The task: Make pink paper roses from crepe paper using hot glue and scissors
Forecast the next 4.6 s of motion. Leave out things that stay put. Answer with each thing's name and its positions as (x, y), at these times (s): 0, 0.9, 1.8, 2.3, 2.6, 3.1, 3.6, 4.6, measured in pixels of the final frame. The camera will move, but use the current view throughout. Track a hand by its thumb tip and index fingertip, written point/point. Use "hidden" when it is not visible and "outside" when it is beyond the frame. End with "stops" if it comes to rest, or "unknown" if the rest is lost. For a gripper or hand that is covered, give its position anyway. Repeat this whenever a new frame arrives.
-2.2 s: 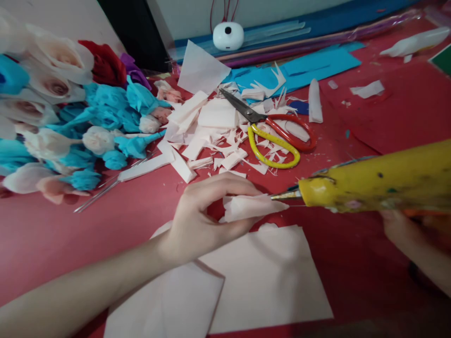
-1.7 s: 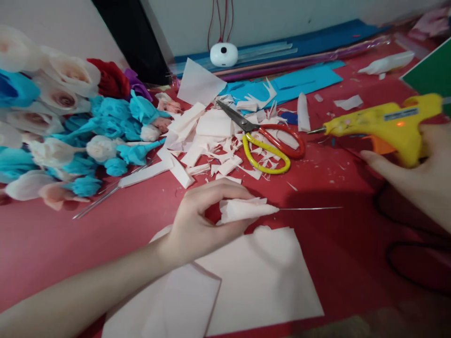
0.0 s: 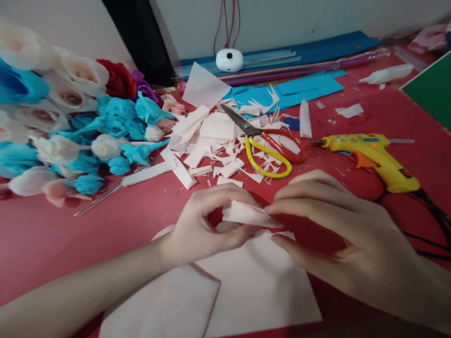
pink paper rose on wire stem: (248, 215) (250, 219) (251, 219) (251, 221) (251, 221) (253, 225) (260, 200) (261, 199)
left hand: (258, 228)/(263, 212) (257, 229)/(265, 214) (258, 234)/(266, 222) (258, 234)/(265, 220) (259, 234)/(268, 222) (261, 244)/(272, 228) (264, 235)/(265, 211) (257, 220)/(263, 204)
right hand: (276, 229)/(271, 218) (289, 229)/(276, 203) (286, 231)/(272, 213) (285, 239)/(261, 221) (290, 221)/(277, 216) (269, 228)/(279, 246) (273, 212)/(276, 227) (266, 210)/(266, 229)

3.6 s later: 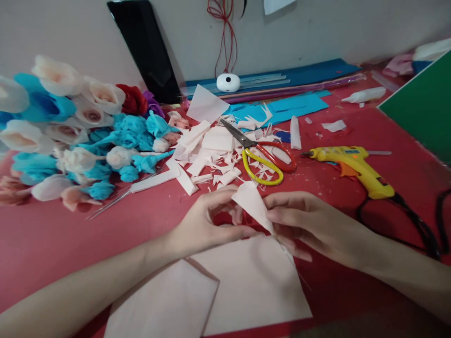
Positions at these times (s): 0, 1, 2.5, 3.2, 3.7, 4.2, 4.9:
pink paper rose on wire stem: (254, 204) (254, 203) (246, 209) stops
left hand: (256, 233)/(258, 213) (251, 221)/(256, 207) (250, 228)/(250, 198) (252, 222)/(251, 207) (251, 225)/(254, 200) stops
right hand: (264, 213)/(267, 226) (258, 211)/(258, 228) (257, 212)/(268, 233) (278, 208)/(268, 205) (271, 226)/(258, 216) (268, 224)/(259, 220) (270, 219)/(257, 222)

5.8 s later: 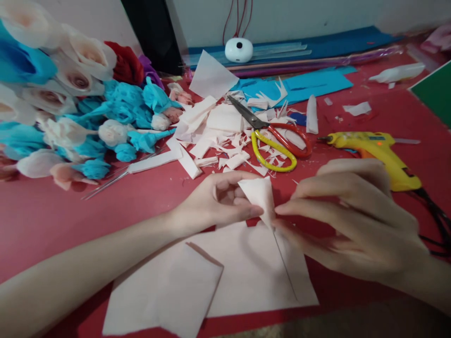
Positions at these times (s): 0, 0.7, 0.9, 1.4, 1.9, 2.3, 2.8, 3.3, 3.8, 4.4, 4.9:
left hand: (264, 212)/(268, 187) (265, 214)/(271, 186) (265, 218)/(274, 190) (266, 223)/(265, 189) (265, 216)/(262, 180) (266, 216)/(265, 181) (268, 216)/(265, 185) (268, 214)/(264, 183) (266, 215)/(266, 179) (267, 215)/(268, 176) (264, 209)/(267, 173)
right hand: (276, 213)/(286, 214) (277, 206)/(280, 213) (278, 204)/(278, 208) (290, 196)/(289, 207) (294, 180)/(284, 188) (301, 179)/(291, 178) (296, 185)/(297, 174) (299, 181)/(292, 173) (292, 175)/(288, 192) (265, 229)/(271, 229) (265, 228)/(271, 227)

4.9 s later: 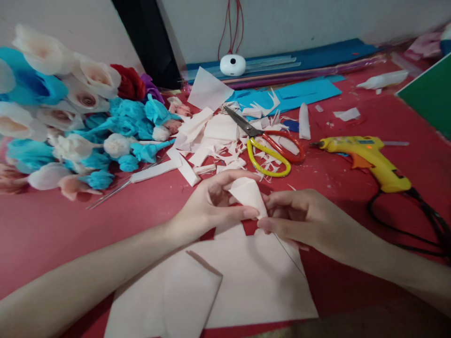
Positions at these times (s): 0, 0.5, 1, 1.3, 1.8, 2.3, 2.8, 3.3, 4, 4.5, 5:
pink paper rose on wire stem: (249, 195) (249, 200) (289, 262) (327, 288) (357, 260) (334, 261) (294, 191) (302, 183) (262, 190) (284, 216) (301, 219)
left hand: (258, 213)/(259, 180) (276, 231)/(272, 222) unknown
right hand: (259, 232)/(265, 230) (260, 228)/(265, 228) (285, 239)/(277, 236) (300, 230)/(282, 237) (312, 220)/(303, 220) (296, 207)/(282, 216) (286, 203)/(278, 222) (291, 197)/(278, 219) (286, 188)/(300, 201) (283, 201)/(268, 195) (295, 208)/(276, 205)

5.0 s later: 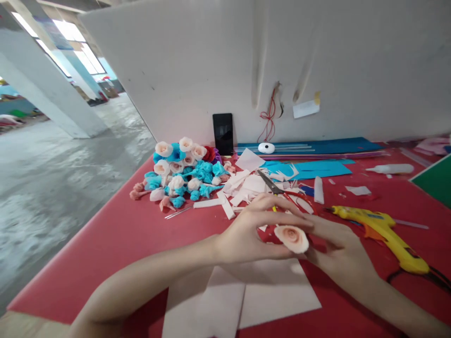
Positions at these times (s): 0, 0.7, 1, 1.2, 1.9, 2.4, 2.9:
pink paper rose on wire stem: (292, 238) (272, 282) (268, 320) (266, 324) (265, 320) (262, 319) (262, 317)
pink crepe paper petal: (208, 251) (208, 251) (212, 253) (212, 252) (211, 253) (207, 236) (211, 235)
left hand: (300, 250)/(317, 234) (210, 245)/(221, 240) (209, 252)/(221, 245) (209, 251)/(216, 248) (209, 246)/(210, 243) (194, 224)/(193, 225) (198, 224)/(197, 227)
right hand: (291, 235)/(282, 231) (286, 287)/(290, 296) (283, 321)/(271, 334) (282, 328)/outside (281, 323)/(269, 326) (276, 322)/(269, 325) (275, 326)/(268, 327)

